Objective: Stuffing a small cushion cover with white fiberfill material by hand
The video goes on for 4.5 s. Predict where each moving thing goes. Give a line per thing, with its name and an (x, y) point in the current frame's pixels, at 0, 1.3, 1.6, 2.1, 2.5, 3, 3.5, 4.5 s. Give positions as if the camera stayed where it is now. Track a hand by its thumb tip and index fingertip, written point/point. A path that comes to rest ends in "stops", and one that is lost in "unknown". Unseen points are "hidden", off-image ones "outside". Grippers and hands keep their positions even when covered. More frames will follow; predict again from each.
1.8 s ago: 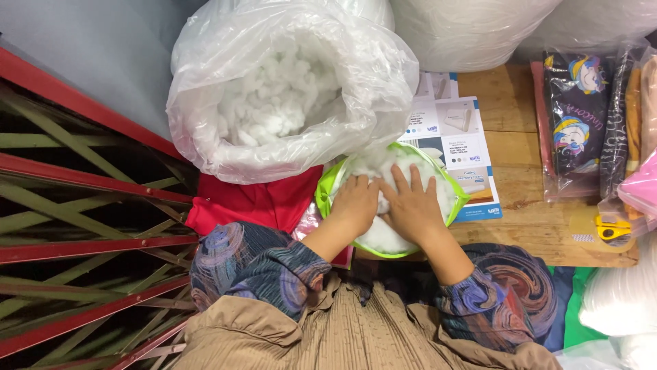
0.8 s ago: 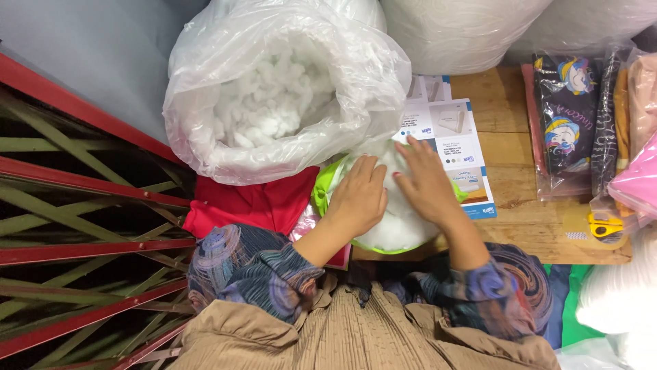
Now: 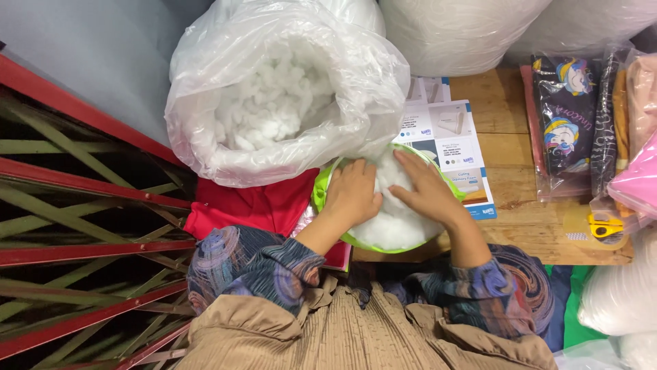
left hand: (379, 196)/(371, 174) (371, 230)/(377, 189) (363, 196)/(365, 194) (391, 200)/(386, 169) (378, 200)/(374, 169) (385, 195)/(381, 178) (329, 182)/(326, 184) (375, 197)/(373, 173)
right hand: (390, 188)/(395, 153) (401, 238)/(386, 186) (408, 215)/(398, 186) (430, 198)/(419, 157) (380, 190)/(380, 165) (401, 187)/(399, 171) (350, 205)/(345, 176) (378, 187)/(376, 163)

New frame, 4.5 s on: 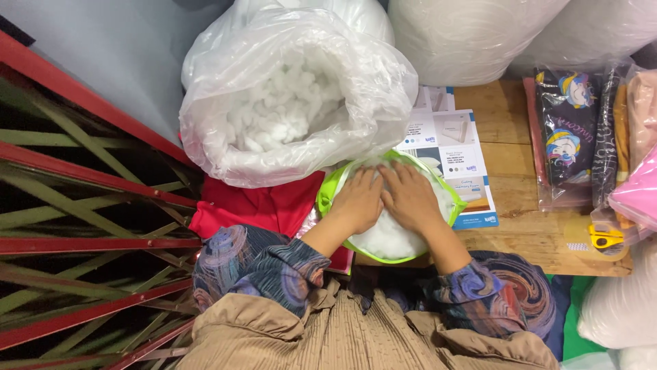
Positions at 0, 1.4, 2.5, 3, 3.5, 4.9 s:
left hand: (379, 202)/(378, 178) (358, 221)/(374, 191) (388, 204)/(377, 179) (386, 206)/(378, 187) (386, 213)/(380, 190) (365, 214)/(370, 201)
right hand: (383, 192)/(381, 169) (417, 226)/(404, 192) (394, 200)/(392, 173) (388, 186)/(392, 162) (394, 196)/(399, 179) (412, 217)/(400, 199)

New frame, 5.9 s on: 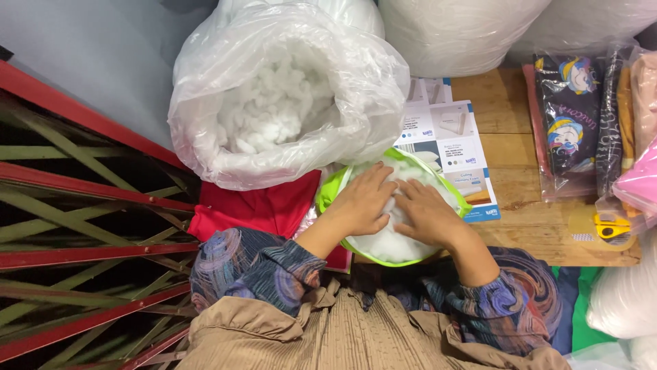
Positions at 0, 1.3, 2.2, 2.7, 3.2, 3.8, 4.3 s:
left hand: (384, 217)/(392, 184) (376, 212)/(379, 194) (390, 230)/(384, 185) (388, 230)/(385, 191) (390, 240)/(384, 199) (373, 224)/(371, 196) (371, 194)/(366, 190)
right hand: (396, 227)/(392, 198) (428, 212)/(412, 184) (397, 221)/(390, 178) (397, 219)/(392, 182) (394, 234)/(389, 184) (395, 222)/(387, 185) (381, 185)/(371, 169)

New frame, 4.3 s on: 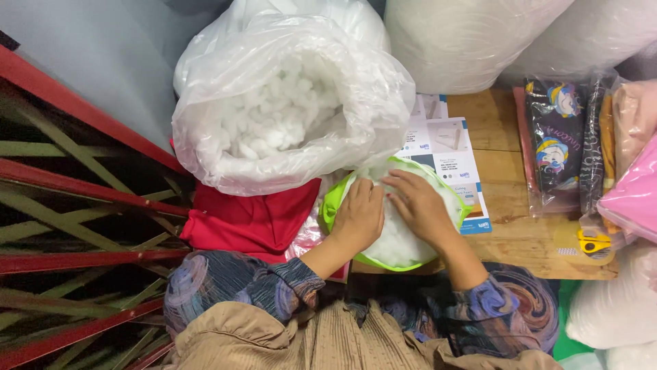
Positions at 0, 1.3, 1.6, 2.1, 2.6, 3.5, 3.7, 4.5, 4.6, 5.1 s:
left hand: (381, 207)/(376, 202) (369, 225)/(373, 215) (364, 229)/(373, 217) (422, 215)/(409, 177) (405, 209)/(407, 180) (378, 236)/(379, 221) (377, 233)/(378, 213) (369, 233)/(369, 215) (368, 235)/(370, 217) (373, 229)/(375, 212)
right hand: (391, 198)/(382, 182) (396, 245)/(386, 211) (415, 241)/(395, 211) (453, 245)/(446, 210) (424, 205)/(421, 204) (384, 206)/(378, 190) (377, 206)/(374, 190) (380, 204)/(377, 176) (375, 209)/(370, 182) (391, 205)/(382, 182)

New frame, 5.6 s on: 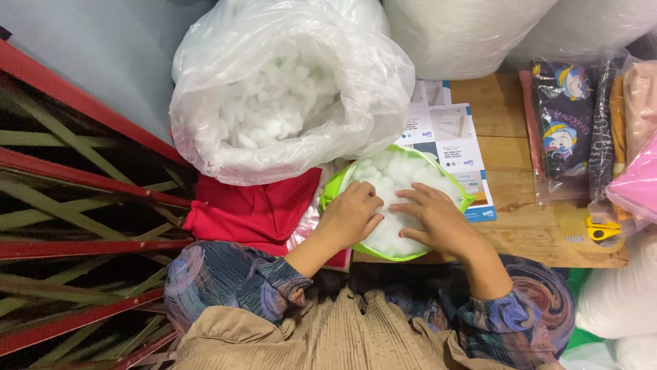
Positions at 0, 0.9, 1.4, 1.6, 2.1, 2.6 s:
left hand: (380, 216)/(379, 206) (364, 225)/(379, 194) (376, 214)/(372, 183) (374, 212)/(364, 181) (388, 213)/(388, 200) (371, 226)/(370, 198)
right hand: (405, 235)/(396, 212) (429, 218)/(404, 194) (381, 197)/(382, 176) (383, 195)/(387, 174) (433, 213)/(434, 200) (407, 234)/(400, 204)

